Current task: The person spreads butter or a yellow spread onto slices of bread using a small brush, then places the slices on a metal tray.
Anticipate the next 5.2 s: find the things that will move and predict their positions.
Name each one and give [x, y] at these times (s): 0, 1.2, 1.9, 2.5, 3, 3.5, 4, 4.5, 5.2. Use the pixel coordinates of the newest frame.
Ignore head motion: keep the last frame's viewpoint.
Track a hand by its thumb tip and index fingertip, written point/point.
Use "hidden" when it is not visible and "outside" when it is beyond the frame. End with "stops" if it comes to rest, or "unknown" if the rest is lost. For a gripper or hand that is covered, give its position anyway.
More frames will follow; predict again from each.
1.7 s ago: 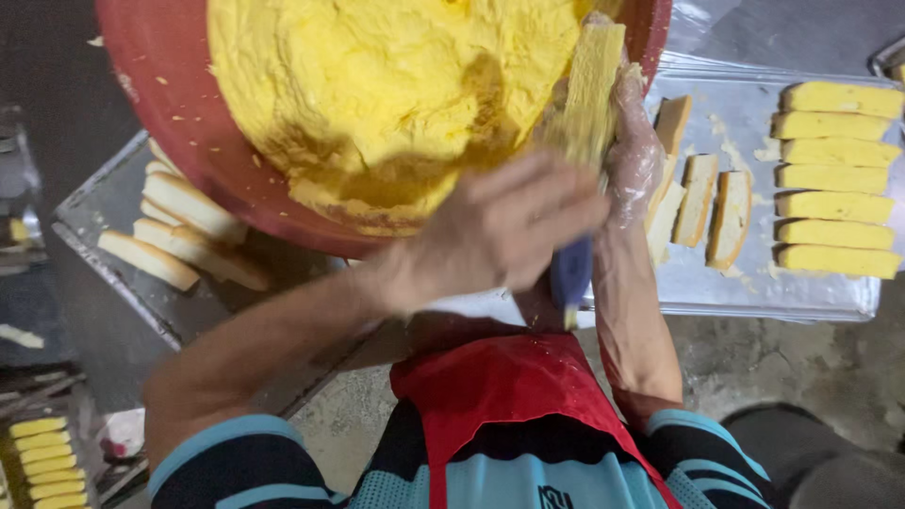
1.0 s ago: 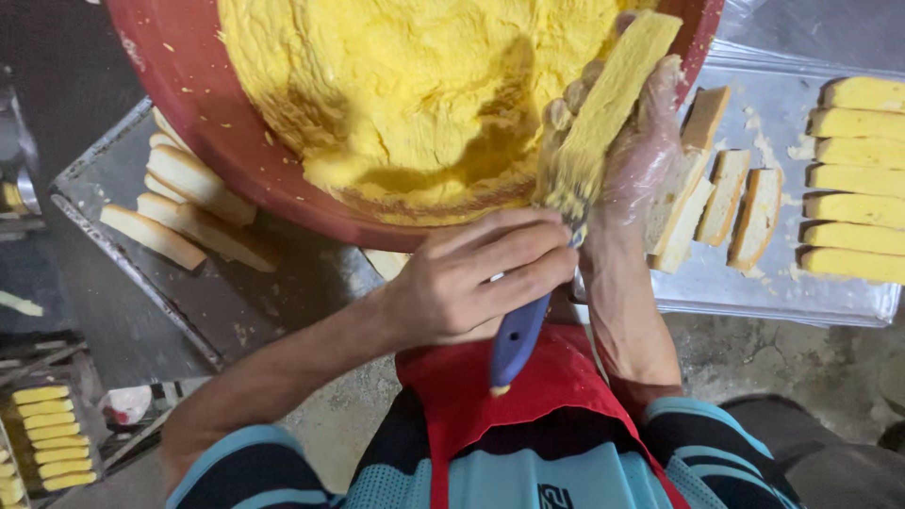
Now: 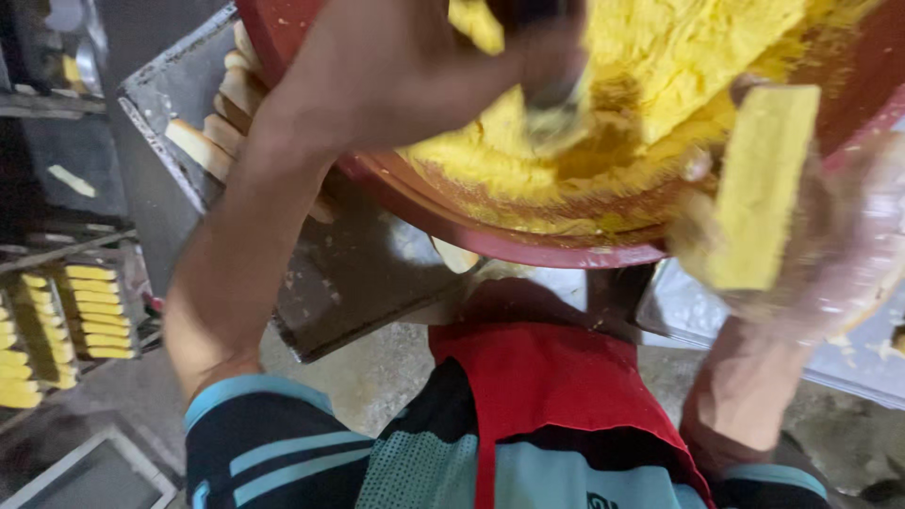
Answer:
blue-handled brush: [544, 49] [812, 42] [829, 26] [717, 303] [769, 343] [797, 307] [763, 289] [739, 287] [723, 282]
bread slice: [761, 187] [713, 180] [706, 192] [765, 166] [863, 327] [862, 395] [853, 402] [867, 393] [823, 375]
left hand: [519, 60]/[507, 48] [789, 127]/[779, 116] outside [737, 275]/[785, 273] [795, 356]/[850, 338] [800, 322]/[843, 314] [768, 307]/[798, 297] [753, 304]/[780, 285] [741, 304]/[759, 281]
right hand: [846, 123]/[786, 99] [816, 140]/[746, 114] [803, 156]/[737, 132] [859, 155]/[812, 107] outside outside [862, 414]/[870, 380] [870, 421]/outside [864, 386]/outside

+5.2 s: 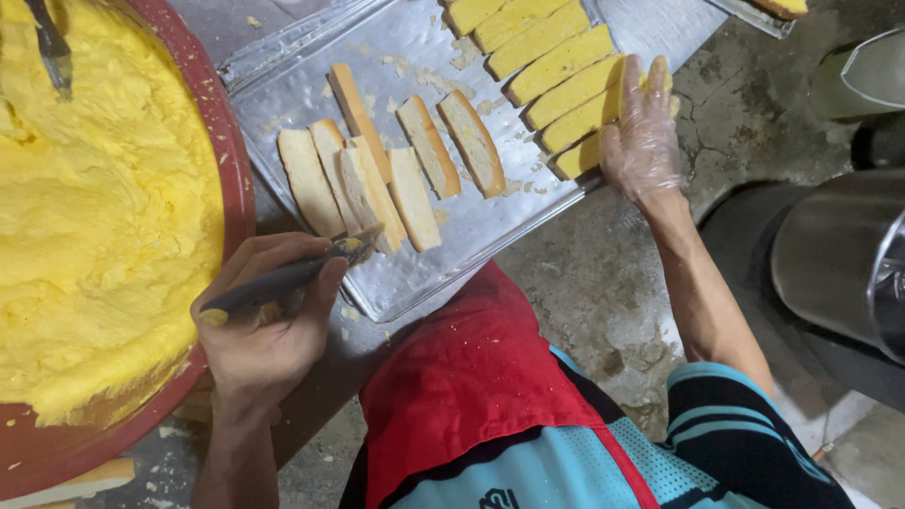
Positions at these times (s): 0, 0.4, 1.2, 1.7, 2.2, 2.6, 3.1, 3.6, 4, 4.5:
blue-handled brush: [290, 276] [287, 279] [270, 283] [45, 440] outside outside outside [61, 315] outside outside
bread slice: [591, 150] [586, 153] [600, 137] [555, 123] stops
bread slice: [472, 143] [472, 143] [472, 143] [451, 109] [441, 108] [384, 23] [488, 88] [487, 102] [475, 113] [207, 143]
left hand: [338, 262]/[315, 245] [332, 266]/[312, 249] [315, 273]/[295, 259] [90, 400]/[63, 394] outside outside [9, 323]/outside [109, 320]/[94, 321] [51, 339]/[43, 326] outside
right hand: [611, 132]/[638, 57] [617, 113]/[635, 65] [579, 165]/[640, 89] [454, 117]/[458, 63] [462, 141]/[435, 97] [412, 30]/[393, 25] [446, 76]/[433, 63] [469, 104]/[465, 89] [463, 103]/[461, 83] [227, 125]/[188, 106]

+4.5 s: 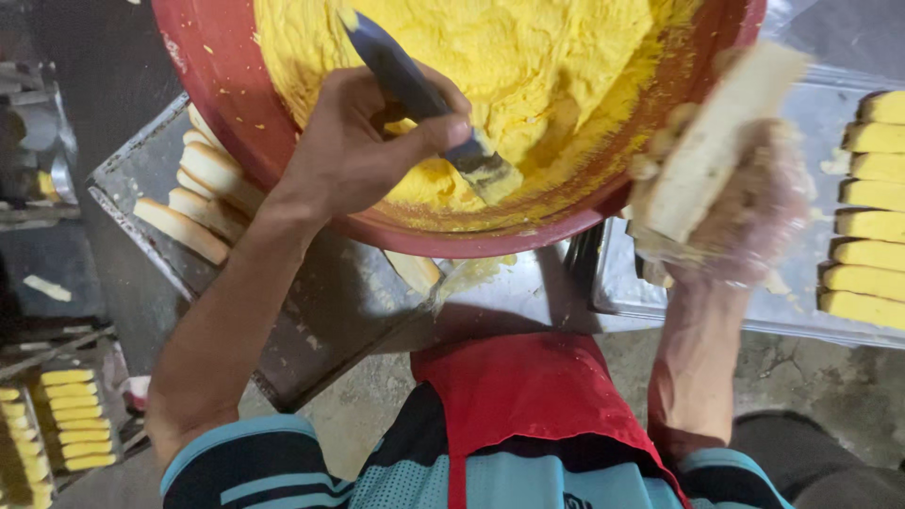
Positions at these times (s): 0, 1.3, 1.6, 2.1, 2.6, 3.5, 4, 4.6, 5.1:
blue-handled brush: [427, 106] [558, 190] [530, 88] [589, 87] [586, 157] [581, 267] [479, 108] [450, 134] [592, 70]
bread slice: [724, 141] [647, 106] [635, 115] [597, 153] [607, 150] [640, 106] [723, 154] [774, 162] [656, 148]
left hand: [464, 133]/[462, 113] [599, 211]/[615, 189] [571, 120]/[577, 97] [611, 123]/[606, 108] unknown
right hand: [765, 145]/[712, 103] [704, 82]/[657, 62] [704, 85]/[652, 46] [661, 114]/[610, 99] [651, 120]/[603, 107] [700, 72]/[649, 66] [821, 108]/[726, 92] outside/[850, 138] [715, 111]/[668, 78]

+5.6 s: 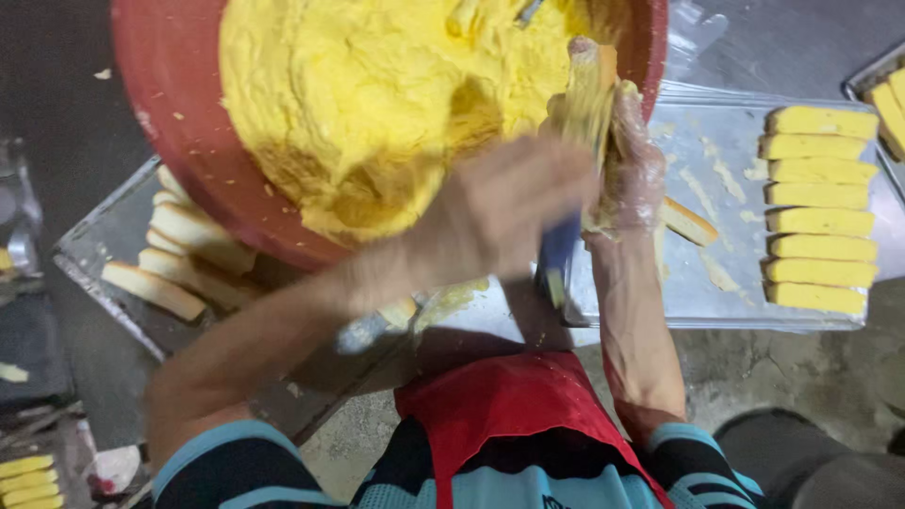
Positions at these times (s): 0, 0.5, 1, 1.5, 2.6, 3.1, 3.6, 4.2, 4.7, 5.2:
blue-handled brush: [566, 226] [543, 251] [510, 199] [472, 140] [570, 247] [668, 150] [688, 5] [462, 151] [430, 183] [418, 175]
bread slice: [591, 120] [575, 117] [568, 155] [590, 162] [648, 123] [656, 80] [654, 157] [732, 119] [694, 125] [697, 87]
left hand: [580, 187]/[601, 178] [549, 212]/[573, 197] unknown
right hand: [632, 91]/[584, 82] [625, 74]/[571, 58] [618, 108]/[557, 99] [652, 104]/[590, 93] [719, 84]/[660, 53] [749, 102]/[666, 69] [730, 119]/[635, 102] [782, 109]/[794, 102] [693, 127]/[682, 96] [719, 100]/[730, 32]

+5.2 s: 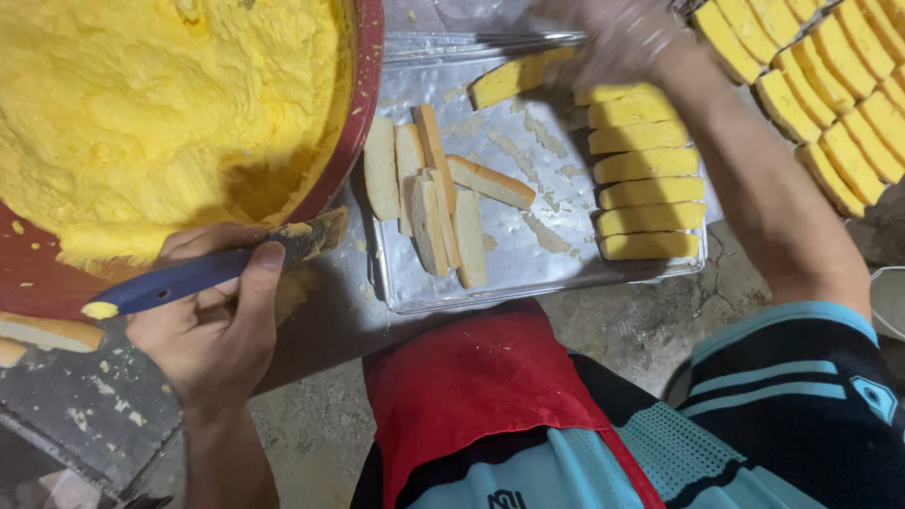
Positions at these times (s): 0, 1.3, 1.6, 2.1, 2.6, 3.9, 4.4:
blue-handled brush: [223, 264] [35, 288] [181, 244] [232, 196] [183, 193] [320, 230] [273, 222]
bread slice: [523, 76] [543, 75] stops
bread slice: [491, 181] [592, 151] [606, 172] [598, 173] [511, 172] [450, 137] [524, 142]
left hand: [269, 247]/[254, 247] [29, 272]/[26, 257] [213, 247]/[200, 234] [254, 208]/[255, 218] [181, 185]/[208, 177] [371, 236]/[363, 210] [297, 245]/[291, 244]
right hand: [549, 82]/[538, 17] [637, 112]/[562, 112] [632, 151]/[593, 138] [618, 155]/[584, 140] [534, 159]/[490, 136] [484, 124]/[454, 109] [540, 116]/[492, 115]

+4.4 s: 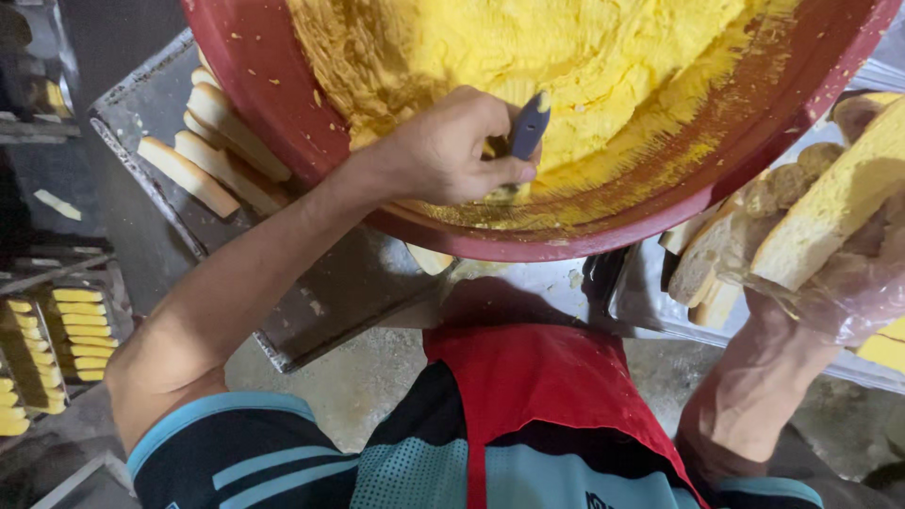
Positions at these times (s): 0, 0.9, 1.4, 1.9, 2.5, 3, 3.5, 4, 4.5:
blue-handled brush: [523, 141] [749, 98] [708, 243] [577, 64] [489, 96] [703, 279] [688, 219] [729, 164] hidden
bread slice: [837, 198] [737, 135] [745, 124] [752, 199] [812, 174] [742, 155] [745, 157] [734, 152] [752, 184]
left hand: [533, 177]/[523, 172] [755, 152]/[786, 124] [729, 190]/[767, 175] [556, 85]/[554, 93] [508, 86]/[512, 81] [724, 295]/[772, 293] [688, 271]/[691, 259] [751, 228]/[752, 199] unknown
right hand: outside/[833, 153] [813, 115]/[780, 64] [807, 119]/[771, 76] [873, 169]/[751, 133] outside/[838, 146] [814, 133]/[768, 101] [828, 130]/[767, 100] [846, 133]/[764, 92] [865, 160]/[767, 115]

